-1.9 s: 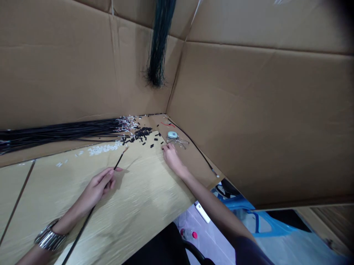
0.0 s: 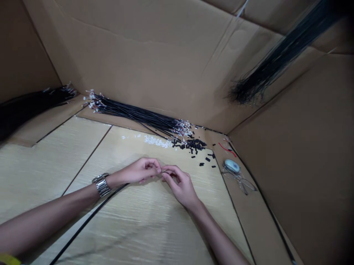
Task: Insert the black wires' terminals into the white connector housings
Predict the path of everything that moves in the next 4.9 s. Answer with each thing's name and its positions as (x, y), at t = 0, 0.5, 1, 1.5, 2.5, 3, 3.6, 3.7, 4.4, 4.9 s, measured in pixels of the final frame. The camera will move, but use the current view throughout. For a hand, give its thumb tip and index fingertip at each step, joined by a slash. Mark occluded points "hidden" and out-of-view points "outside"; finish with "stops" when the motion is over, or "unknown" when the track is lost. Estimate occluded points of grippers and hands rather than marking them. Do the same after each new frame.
black cable with terminal wires: (111, 197) (111, 197) (108, 202) (107, 205) (104, 208) (104, 208) (104, 209) (104, 210) (106, 209) (118, 196)
right hand: (164, 175)/(161, 169) (163, 174)/(160, 172) (163, 172)/(164, 170) (164, 175)/(164, 174) (165, 176)/(164, 175) (167, 177)/(163, 175) (166, 177)/(164, 177) (167, 177)/(164, 177) (162, 176)/(159, 174) (172, 166)/(169, 165)

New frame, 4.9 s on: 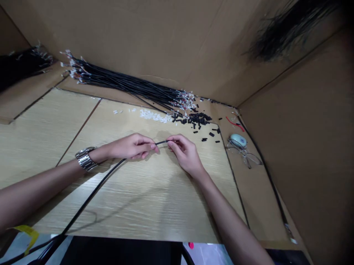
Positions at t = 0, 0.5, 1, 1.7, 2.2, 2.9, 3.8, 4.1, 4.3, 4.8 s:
black cable with terminal wires: (111, 172) (111, 173) (102, 179) (162, 175) (188, 175) (198, 180) (214, 211) (213, 214) (170, 153) (169, 154)
small black heat-shrink sleeve: (165, 142) (166, 143) (160, 150) (211, 127) (187, 127) (180, 127) (172, 137) (170, 150) (164, 152) hidden
white connector housing: hidden hidden hidden hidden hidden (148, 113) (165, 143) hidden hidden hidden
left hand: (157, 146)/(159, 153) (158, 147)/(159, 155) (158, 153)/(154, 162) (171, 172)/(163, 183) (147, 127)/(151, 126) (150, 120)/(150, 122) (167, 146)/(165, 142) (164, 147)/(161, 147) (160, 143)/(162, 154) (159, 146)/(158, 148)
right hand: (169, 142)/(167, 141) (169, 143)/(166, 142) (163, 146)/(166, 156) (223, 119)/(213, 129) (180, 132)/(171, 134) (177, 136)/(174, 129) (165, 148)/(166, 147) (166, 151)/(163, 153) (169, 153)/(158, 153) (163, 154)/(154, 144)

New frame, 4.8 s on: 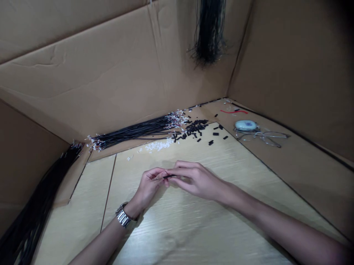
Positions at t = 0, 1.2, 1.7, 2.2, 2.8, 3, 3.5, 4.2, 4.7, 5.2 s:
black cable with terminal wires: (180, 177) (181, 189) (179, 181) (213, 216) (222, 224) (222, 225) (216, 223) (213, 224) stops
left hand: (169, 173)/(170, 174) (163, 181)/(164, 185) (163, 180)/(164, 182) (162, 180)/(163, 183) (163, 180)/(164, 182) (163, 181)/(163, 182) (164, 183)/(162, 182) (163, 183)/(163, 183) (163, 183)/(164, 182) (160, 180)/(162, 179)
right hand: (173, 180)/(162, 174) (169, 187)/(168, 188) (167, 180)/(168, 185) (166, 179)/(167, 182) (166, 183)/(167, 187) (167, 182)/(167, 185) (165, 178)/(168, 181) (165, 179)/(167, 181) (165, 180)/(168, 185) (167, 184)/(167, 186)

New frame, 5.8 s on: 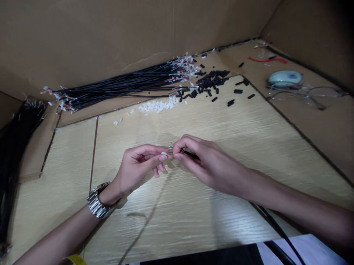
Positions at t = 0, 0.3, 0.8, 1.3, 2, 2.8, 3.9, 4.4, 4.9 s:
black cable with terminal wires: (259, 209) (256, 204) (258, 207) (262, 212) (264, 216) (265, 220) (276, 226) (279, 228) (180, 178)
white connector housing: (164, 154) (165, 154) (166, 156) (166, 155) (168, 160) (168, 161) (167, 172) (166, 176) (166, 182)
left hand: (168, 158)/(170, 153) (169, 158)/(170, 155) (170, 159)/(172, 156) (170, 162)/(170, 150) (171, 164)/(167, 160) (165, 168)/(169, 163) (161, 173)/(166, 177) (160, 176)/(167, 173) (166, 191)/(169, 192)
right hand: (177, 156)/(177, 159) (176, 155)/(177, 160) (176, 155)/(176, 160) (178, 153)/(178, 156) (176, 158)/(176, 163) (175, 159)/(174, 163) (179, 171)/(174, 175) (183, 174)/(178, 179) (189, 191)/(178, 191)

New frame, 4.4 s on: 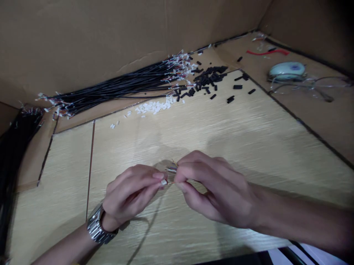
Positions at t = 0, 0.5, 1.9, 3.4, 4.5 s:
black cable with terminal wires: (293, 244) (178, 184) (180, 175) (176, 173) (176, 167)
white connector housing: (164, 182) (164, 189) (169, 183) (171, 178) (169, 174)
left hand: (158, 182)/(164, 179) (163, 200)/(167, 200) (169, 185)/(169, 181) (173, 179)/(169, 177) (171, 178)/(171, 190)
right hand: (181, 180)/(176, 186) (188, 198)/(176, 199) (188, 187)/(184, 191) (184, 180)/(176, 181) (182, 175)/(176, 177)

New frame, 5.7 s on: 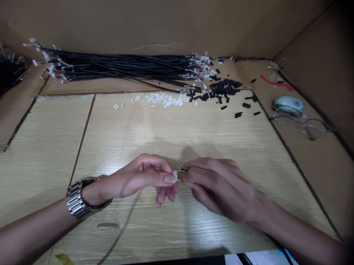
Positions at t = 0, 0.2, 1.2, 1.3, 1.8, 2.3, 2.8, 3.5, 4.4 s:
black cable with terminal wires: (187, 171) (187, 171) (182, 169) (182, 169) (182, 163) (255, 228) (245, 219) (256, 233) (253, 231)
white connector housing: (175, 176) (175, 176) (177, 174) (177, 173) (176, 168) (172, 168) (171, 167) (170, 165) (173, 170)
left hand: (177, 177)/(172, 189) (176, 178)/(173, 189) (176, 175)/(176, 188) (177, 175)/(176, 188) (178, 169)/(177, 178) (175, 168)/(173, 174) (174, 166)/(171, 175) (169, 161)/(175, 172) (175, 172)/(171, 176)
right hand: (194, 180)/(183, 182) (193, 181)/(183, 182) (188, 181)/(179, 182) (187, 181)/(179, 181) (184, 174)/(180, 174) (179, 167)/(178, 165) (184, 156)/(183, 160) (181, 166)/(181, 167) (181, 162)/(181, 166)

